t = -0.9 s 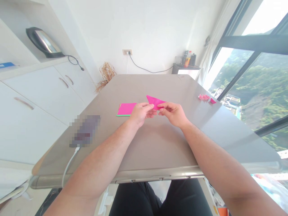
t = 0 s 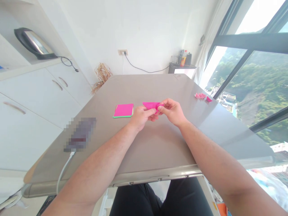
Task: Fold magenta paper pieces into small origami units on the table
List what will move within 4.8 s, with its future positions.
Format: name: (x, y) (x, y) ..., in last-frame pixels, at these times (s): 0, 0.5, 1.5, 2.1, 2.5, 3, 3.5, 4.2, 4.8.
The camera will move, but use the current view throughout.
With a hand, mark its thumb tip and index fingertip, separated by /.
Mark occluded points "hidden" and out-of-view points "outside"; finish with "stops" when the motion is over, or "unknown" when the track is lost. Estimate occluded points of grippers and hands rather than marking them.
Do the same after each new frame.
right hand: (157, 108)/(160, 108) (158, 106)/(161, 105) (158, 107)/(159, 102) (158, 107)/(159, 102) (158, 107)/(159, 102) (158, 108)/(158, 102) (156, 107)/(161, 110) (156, 108)/(159, 109) (159, 104)/(159, 105)

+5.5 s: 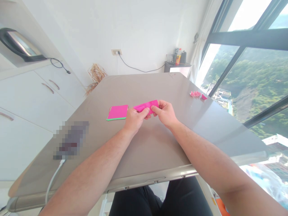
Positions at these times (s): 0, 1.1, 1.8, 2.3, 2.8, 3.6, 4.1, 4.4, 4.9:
folded magenta paper: (147, 106) (151, 101) (140, 99) (144, 104) (146, 109) stops
left hand: (149, 109)/(151, 110) (151, 107)/(151, 107) (140, 104)/(139, 106) (144, 106)/(144, 109) (150, 110)/(151, 112) stops
right hand: (152, 108)/(153, 109) (149, 107)/(152, 108) (162, 97)/(164, 99) (151, 109)/(151, 101) (152, 112)/(151, 112) (152, 108)/(154, 108) (152, 108)/(154, 106) (150, 108)/(152, 105) (150, 109)/(154, 109)

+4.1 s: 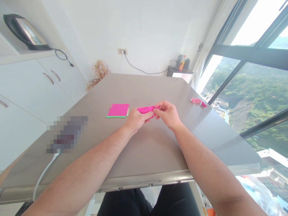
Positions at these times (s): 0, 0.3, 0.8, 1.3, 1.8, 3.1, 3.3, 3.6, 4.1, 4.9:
left hand: (154, 113)/(155, 114) (152, 112)/(153, 114) (153, 112)/(153, 114) (152, 113)/(152, 116) (153, 113)/(152, 116) (150, 113)/(150, 117) (150, 112)/(149, 115) (149, 111)/(147, 115) stops
right hand: (153, 110)/(156, 108) (152, 110)/(154, 107) (152, 111)/(155, 111) (152, 110)/(155, 112) (152, 110)/(156, 111) (155, 106)/(158, 112) (158, 102)/(157, 110) (150, 109)/(153, 113) (148, 110)/(151, 115) (150, 114)/(152, 116)

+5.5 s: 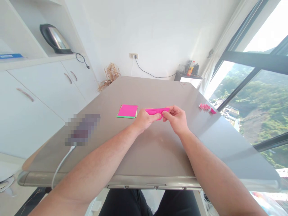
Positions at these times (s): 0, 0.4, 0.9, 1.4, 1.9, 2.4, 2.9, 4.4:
folded magenta paper: (158, 112) (160, 112) (160, 113) (160, 114) (160, 115) (160, 115) (160, 116) (159, 118)
left hand: (162, 115)/(161, 116) (158, 112)/(156, 103) (157, 113)/(157, 107) (158, 113)/(159, 109) (158, 114)/(160, 109) (159, 114)/(161, 110) (159, 115)/(159, 112) (159, 118)/(157, 115)
right hand: (164, 111)/(166, 113) (165, 113)/(167, 108) (164, 113)/(165, 110) (165, 114)/(163, 109) (164, 115)/(162, 113) (165, 114)/(160, 111) (163, 115)/(159, 113) (163, 117)/(161, 117)

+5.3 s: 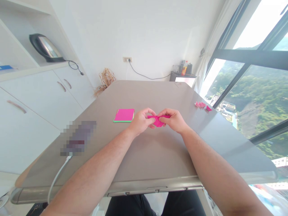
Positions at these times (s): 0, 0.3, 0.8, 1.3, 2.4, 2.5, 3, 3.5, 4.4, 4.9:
left hand: (157, 120)/(156, 117) (157, 119)/(156, 116) (158, 119)/(156, 116) (157, 118)/(156, 115) (154, 116)/(154, 115) (154, 117)/(153, 115) (154, 116)/(154, 115) (155, 116)/(156, 114) (157, 115)/(157, 114) (155, 114)/(155, 112)
right hand: (160, 119)/(158, 118) (160, 118)/(158, 117) (159, 118)/(159, 118) (158, 118)/(158, 116) (162, 117)/(159, 114) (162, 116)/(160, 114) (162, 117)/(161, 115) (161, 118)/(159, 115) (161, 116)/(158, 115) (162, 114)/(162, 113)

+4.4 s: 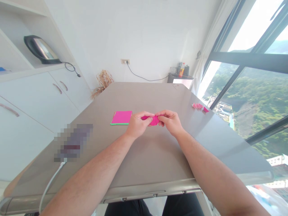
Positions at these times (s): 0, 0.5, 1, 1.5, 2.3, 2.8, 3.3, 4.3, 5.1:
left hand: (155, 117)/(155, 116) (152, 117)/(153, 114) (152, 117)/(151, 116) (152, 114)/(149, 116) (153, 116)/(150, 114) (154, 117)/(152, 116) (153, 116)/(151, 115) (151, 114)/(150, 115) (153, 118)/(151, 120)

